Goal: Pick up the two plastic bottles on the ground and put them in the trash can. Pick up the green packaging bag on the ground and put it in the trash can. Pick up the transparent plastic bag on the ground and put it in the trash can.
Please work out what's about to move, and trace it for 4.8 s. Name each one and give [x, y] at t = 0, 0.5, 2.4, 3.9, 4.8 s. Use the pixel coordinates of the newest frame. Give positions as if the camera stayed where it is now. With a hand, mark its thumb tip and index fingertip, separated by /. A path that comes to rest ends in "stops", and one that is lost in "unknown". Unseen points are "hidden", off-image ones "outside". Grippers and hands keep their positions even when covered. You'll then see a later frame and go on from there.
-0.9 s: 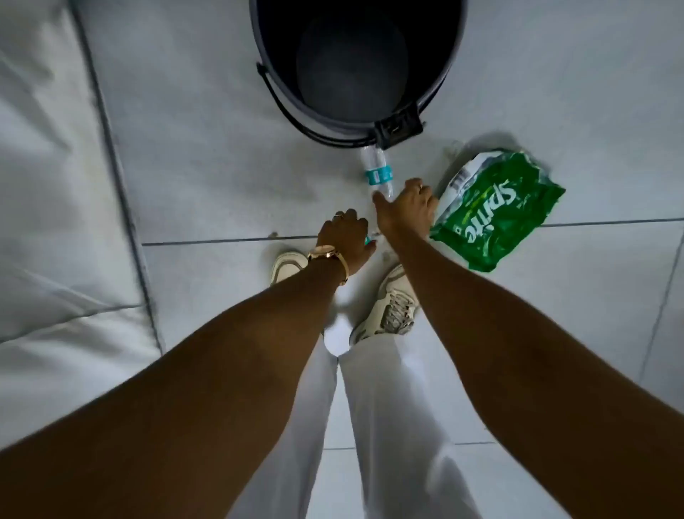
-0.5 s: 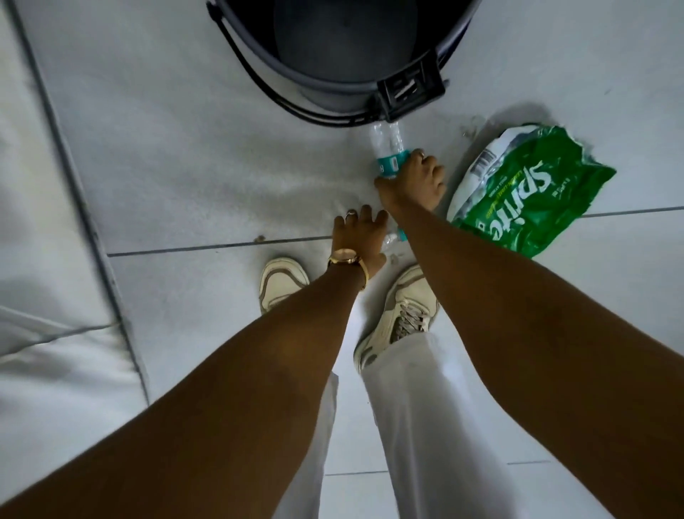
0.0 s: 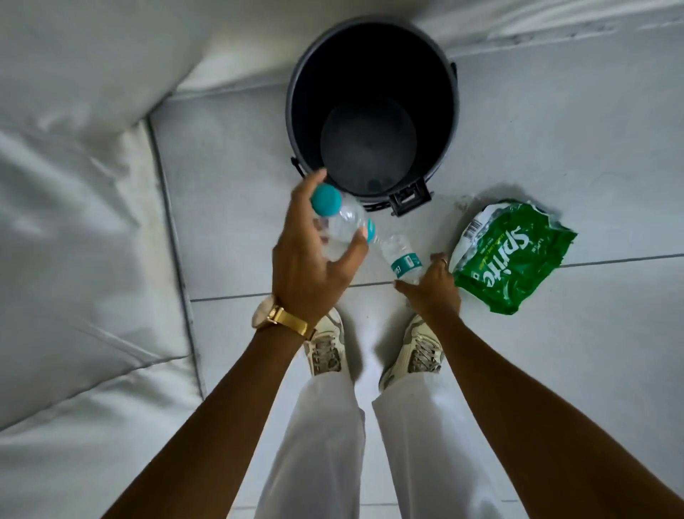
clear plastic bottle with teal cap: [344, 217] [344, 148] [403, 150] hidden hidden
clear plastic bottle with teal cap: [407, 266] [426, 236] [392, 124] hidden hidden
green Sprite packaging bag: [511, 255] [511, 255] [495, 231] [367, 134] [360, 146]
transparent zip bag: hidden hidden hidden [493, 241] [529, 195]
left hand: [364, 220]/[322, 170] [351, 176]/[358, 126] [394, 135]/[388, 115] [403, 166]/[374, 173] [457, 158]/[507, 110]
right hand: [395, 282]/[430, 259] [411, 246]/[462, 208] [497, 286]/[491, 284] [433, 252]/[451, 251] [505, 183]/[504, 161]

